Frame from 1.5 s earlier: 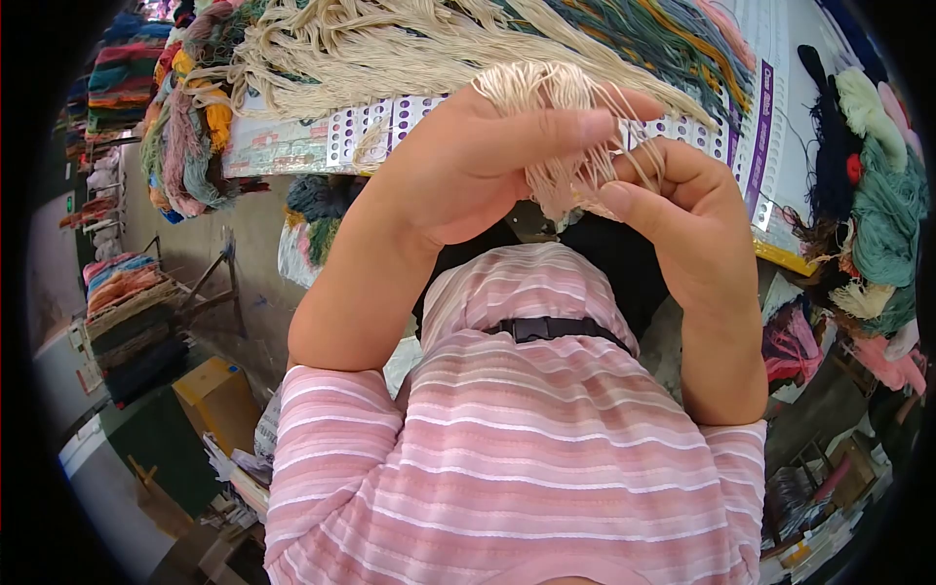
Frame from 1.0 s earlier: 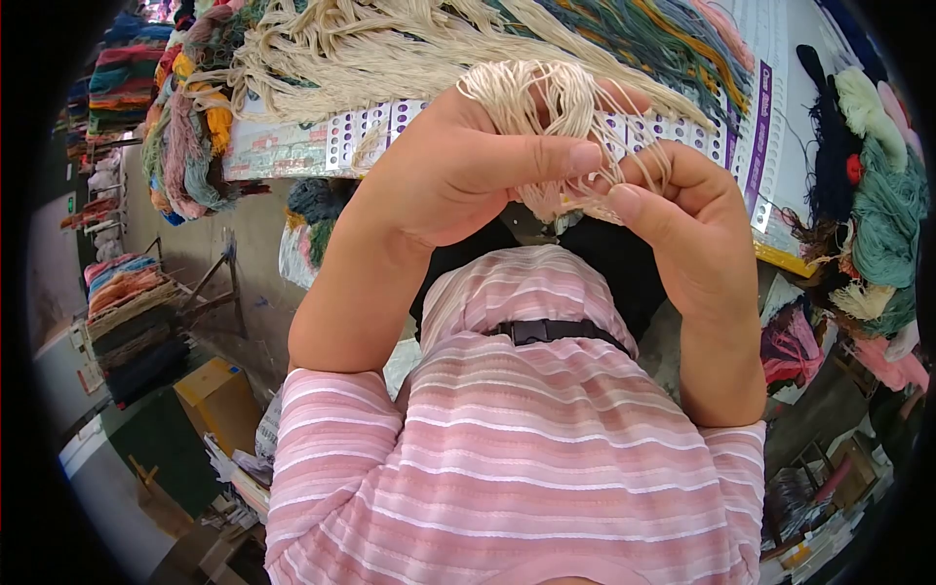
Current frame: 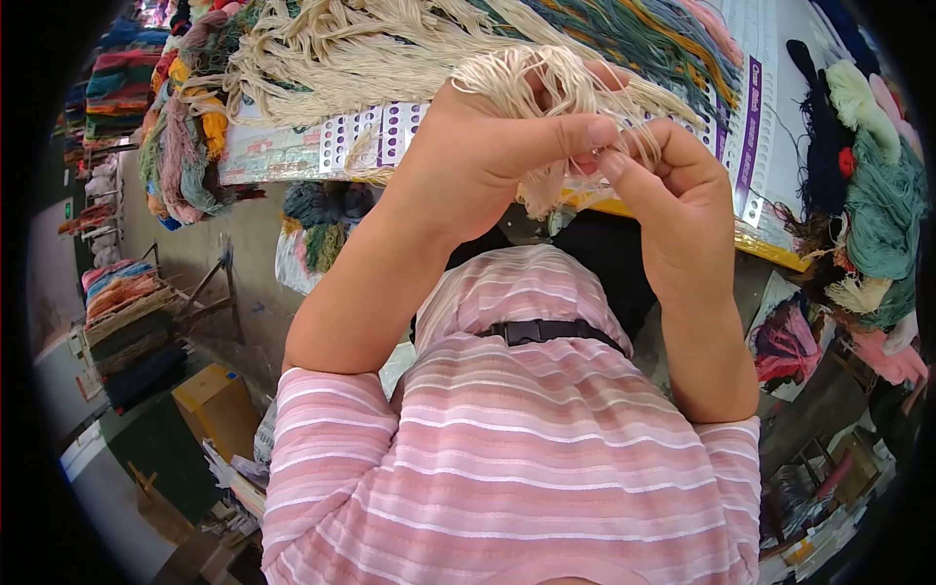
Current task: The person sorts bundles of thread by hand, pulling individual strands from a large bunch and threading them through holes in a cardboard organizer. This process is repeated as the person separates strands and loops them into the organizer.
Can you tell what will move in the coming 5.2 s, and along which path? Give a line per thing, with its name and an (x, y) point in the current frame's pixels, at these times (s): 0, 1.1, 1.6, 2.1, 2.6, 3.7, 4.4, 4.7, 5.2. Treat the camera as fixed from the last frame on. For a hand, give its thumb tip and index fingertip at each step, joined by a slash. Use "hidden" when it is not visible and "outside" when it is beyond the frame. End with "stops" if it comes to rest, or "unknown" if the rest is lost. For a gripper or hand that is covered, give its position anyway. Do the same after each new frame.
large bunch of cream thread: (529, 82) (279, 131) (639, 99) (653, 100) (669, 147) (239, 147) (493, 156) (441, 158) (460, 180)
thin bundle of cream strands: hidden (819, 316) (803, 223) (797, 210) (717, 132) (625, 85) hidden hidden hidden
left hand: (603, 128)/(609, 82) (134, 115)/(138, 105) (744, 161)/(739, 157) (744, 151)/(742, 155) (717, 69)/(713, 76) unknown
right hand: (606, 160)/(614, 156) (884, 409)/(881, 400) (759, 151)/(749, 150) (751, 156)/(749, 152) (746, 166)/(753, 151) (739, 163)/(746, 152) (734, 233)/(746, 207) (580, 177)/(572, 181) (504, 192)/(493, 188)

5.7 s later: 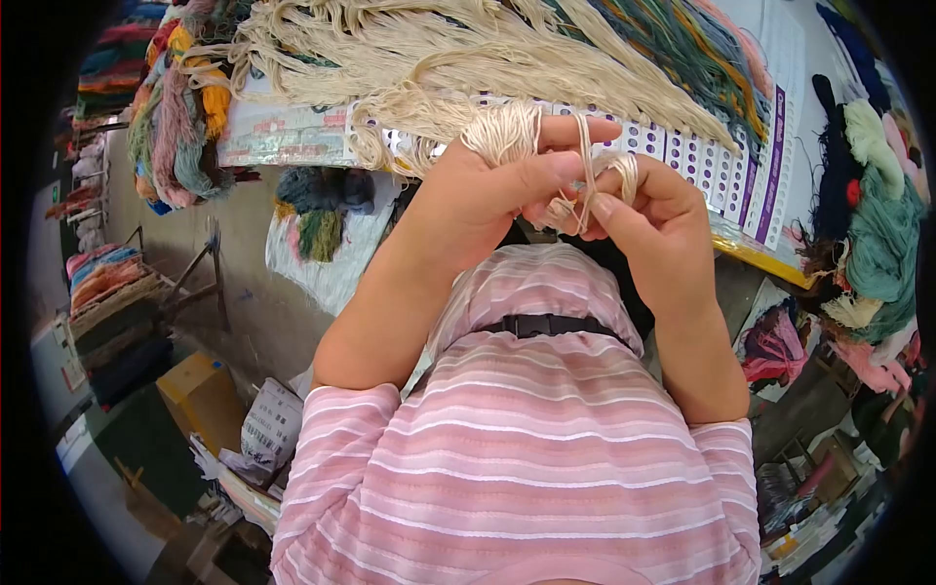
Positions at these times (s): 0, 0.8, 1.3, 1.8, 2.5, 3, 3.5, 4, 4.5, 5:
large bunch of cream thread: (502, 132) (518, 122) (420, 108) (477, 114) (706, 133) (698, 125) (750, 172) (745, 174) (477, 45) (506, 31)
thin bundle of cream strands: (626, 174) (632, 174) (801, 263) (852, 385) (822, 250) (778, 202) (780, 182) (782, 172) (684, 96) hidden
left hand: (559, 157)/(596, 137) (599, 146)/(617, 118) (200, 92)/(197, 105) outside (770, 186)/(767, 186) (770, 153)/(757, 152) (784, 117)/(788, 115) (786, 103)/(776, 92) outside unknown
right hand: (595, 202)/(590, 193) (596, 198)/(597, 196) (885, 332)/(880, 330) (900, 358)/(899, 335) (778, 183)/(774, 185) (777, 201)/(780, 189) (784, 200)/(786, 178) (777, 195)/(787, 163) (771, 193)/(781, 171) (653, 79)/outside

